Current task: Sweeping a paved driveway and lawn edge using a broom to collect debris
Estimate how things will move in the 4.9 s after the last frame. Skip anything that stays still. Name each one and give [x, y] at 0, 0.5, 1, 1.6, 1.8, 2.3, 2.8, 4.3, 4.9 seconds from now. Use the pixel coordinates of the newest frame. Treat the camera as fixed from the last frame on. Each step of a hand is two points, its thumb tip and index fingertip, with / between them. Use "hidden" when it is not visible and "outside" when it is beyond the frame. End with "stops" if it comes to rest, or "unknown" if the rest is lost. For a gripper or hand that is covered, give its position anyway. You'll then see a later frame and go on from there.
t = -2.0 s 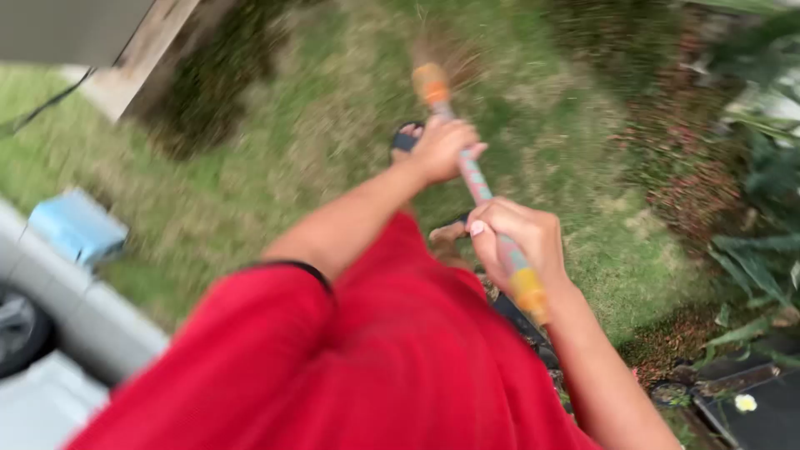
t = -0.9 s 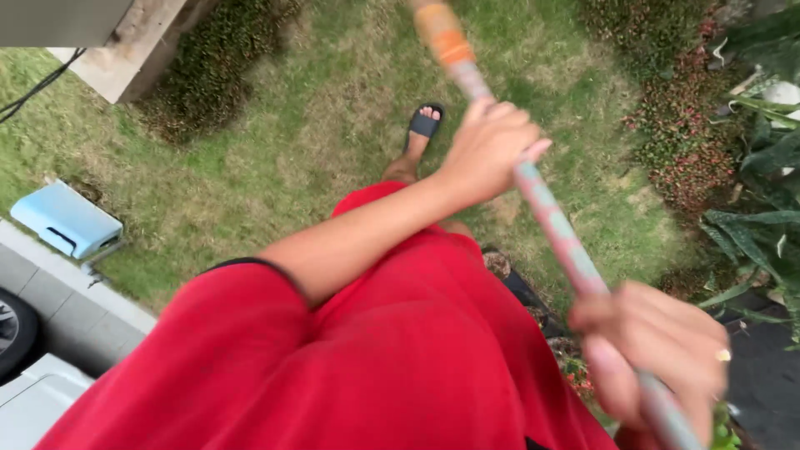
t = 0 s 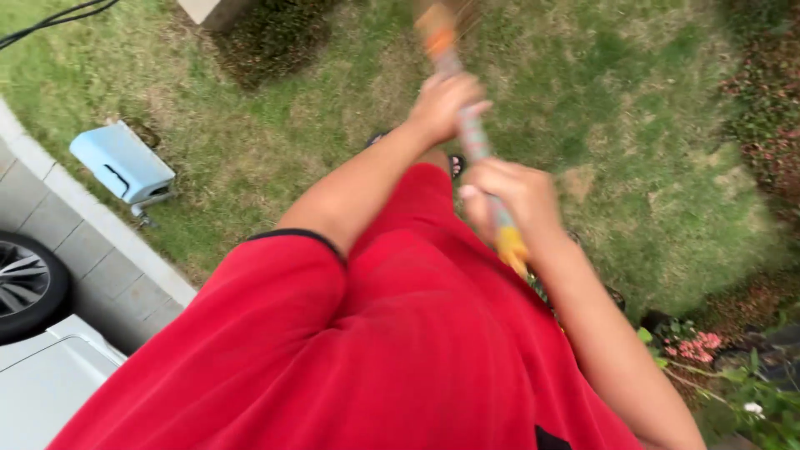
long-handled broom with orange head: [456, 90] [377, 159] [201, 168] [156, 191] [226, 219] [171, 241] [326, 409] [166, 374] [181, 439]
left hand: [487, 107]/[483, 94] [453, 192]/[437, 192] [300, 197]/[295, 195] [252, 218]/[243, 219] [307, 272]/[298, 264] [242, 235]/[224, 235] [350, 434]/[349, 416] [206, 395]/[208, 383] [207, 446]/[206, 440]
right hand: [466, 188]/[468, 199] [418, 310]/[427, 330] [183, 290]/[197, 306] [121, 286]/[136, 311] [152, 406]/[161, 427] [143, 342]/[147, 350] outside outside outside

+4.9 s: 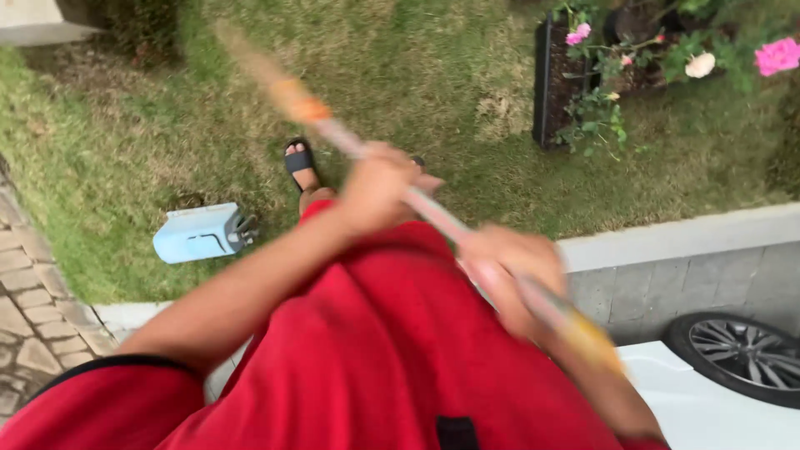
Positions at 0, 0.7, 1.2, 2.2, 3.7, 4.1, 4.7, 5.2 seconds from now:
long-handled broom with orange head: [366, 155] [469, 160] [401, 164] [62, 325] [164, 368] [94, 356] [43, 347] outside
left hand: [433, 196]/[425, 195] [484, 189]/[460, 195] [409, 187]/[390, 193] [187, 299]/[171, 301] [185, 366]/[178, 364] [159, 391]/[164, 391] [119, 436]/[129, 431] [4, 401]/[16, 393]
right hand: [479, 260]/[469, 280] [586, 267]/[561, 267] [437, 245]/[440, 261] [114, 439]/[111, 424] [186, 365]/[195, 373] [94, 350]/[112, 355] [11, 343]/[39, 347] outside

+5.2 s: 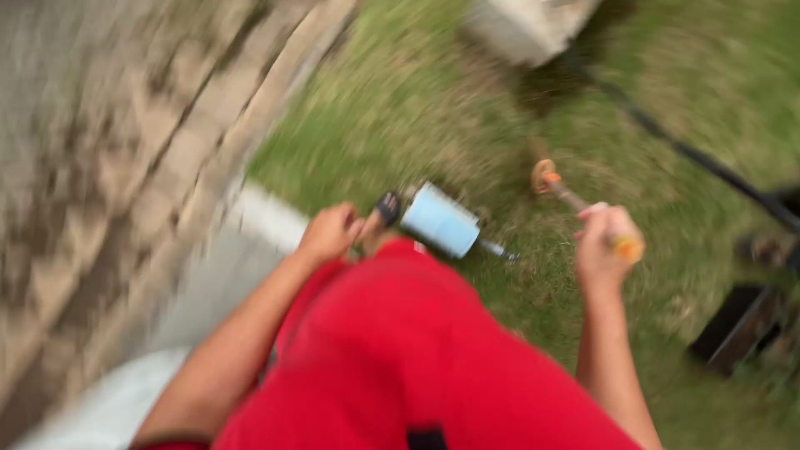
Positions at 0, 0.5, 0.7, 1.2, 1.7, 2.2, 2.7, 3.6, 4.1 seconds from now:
long-handled broom with orange head: [572, 201] [571, 178] [534, 178] [353, 28] [397, 61] [426, 30] [336, 4] [368, 112] [246, 87]
left hand: [360, 223]/[354, 222] [494, 228]/[528, 200] [522, 238]/[530, 229] [372, 96]/[351, 99] [415, 134]/[403, 137] [455, 114]/[441, 118] [364, 105]/[353, 102] [401, 183]/[390, 185] [294, 141]/[276, 146]
right hand: [603, 210]/[585, 221] [547, 210]/[533, 218] [543, 221]/[521, 230] [401, 53]/[382, 74] [385, 37]/[375, 59] [388, 23]/[385, 61] [375, 15]/[349, 49] [359, 194]/[347, 225] [289, 151]/[274, 165]

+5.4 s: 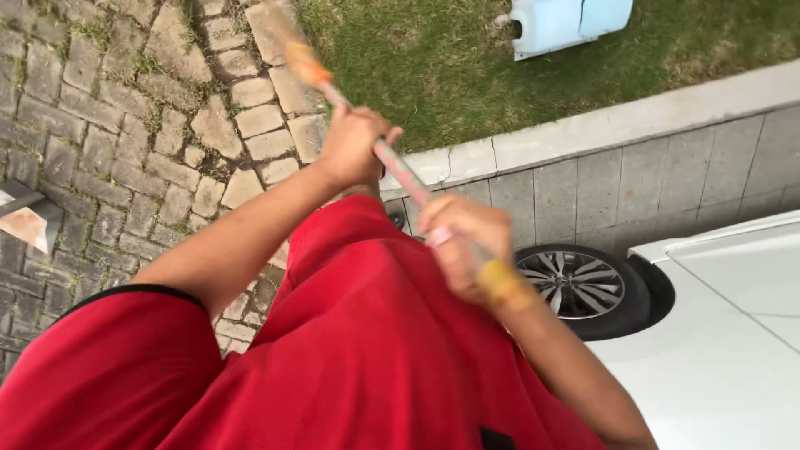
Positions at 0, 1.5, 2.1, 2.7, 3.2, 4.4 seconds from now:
long-handled broom with orange head: [354, 121] [347, 104] outside outside outside outside
left hand: [404, 132]/[389, 144] [400, 104]/[386, 119] outside outside outside outside
right hand: [431, 234]/[426, 247] [437, 197]/[434, 215] outside unknown

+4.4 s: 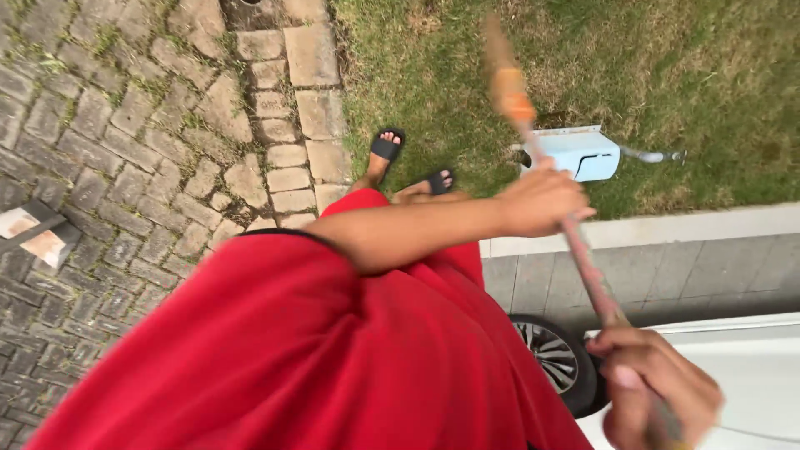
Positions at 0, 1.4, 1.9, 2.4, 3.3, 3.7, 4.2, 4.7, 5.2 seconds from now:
long-handled broom with orange head: [541, 166] [234, 292] [87, 319] [232, 237] [141, 231] [177, 301] [162, 237] [202, 263] [113, 229]
left hand: [589, 221]/[570, 221] [318, 289]/[302, 283] [188, 323]/[185, 309] [307, 236]/[309, 227] [218, 224]/[204, 226] [235, 331]/[218, 317] [200, 252]/[200, 245] [241, 290]/[235, 280] [197, 241]/[180, 242]
right hand: [629, 357]/[602, 379] outside outside [141, 347]/[160, 352] [165, 335]/[173, 343] outside [37, 330]/[48, 328] [66, 366]/[81, 364] [75, 388]/[84, 377]

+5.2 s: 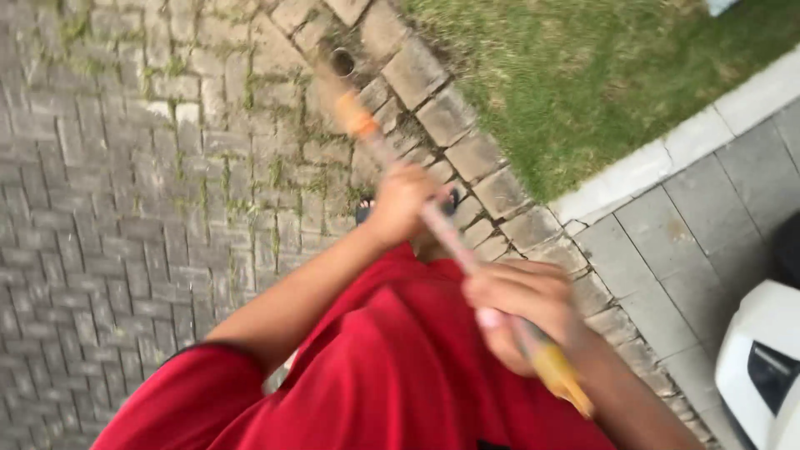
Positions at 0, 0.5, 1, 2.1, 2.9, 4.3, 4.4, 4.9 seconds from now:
long-handled broom with orange head: [398, 175] [250, 196] [236, 50] outside outside [110, 68] [100, 76] [70, 187]
left hand: [452, 191]/[435, 205] [311, 197]/[306, 210] [339, 73]/[330, 84] outside outside [250, 113]/[238, 114] [235, 135]/[224, 130] [176, 235]/[174, 241]
right hand: [483, 307]/[474, 306] [265, 252]/[283, 262] [246, 128]/[273, 156] outside outside [55, 183]/[117, 170] outside/[101, 238] outside

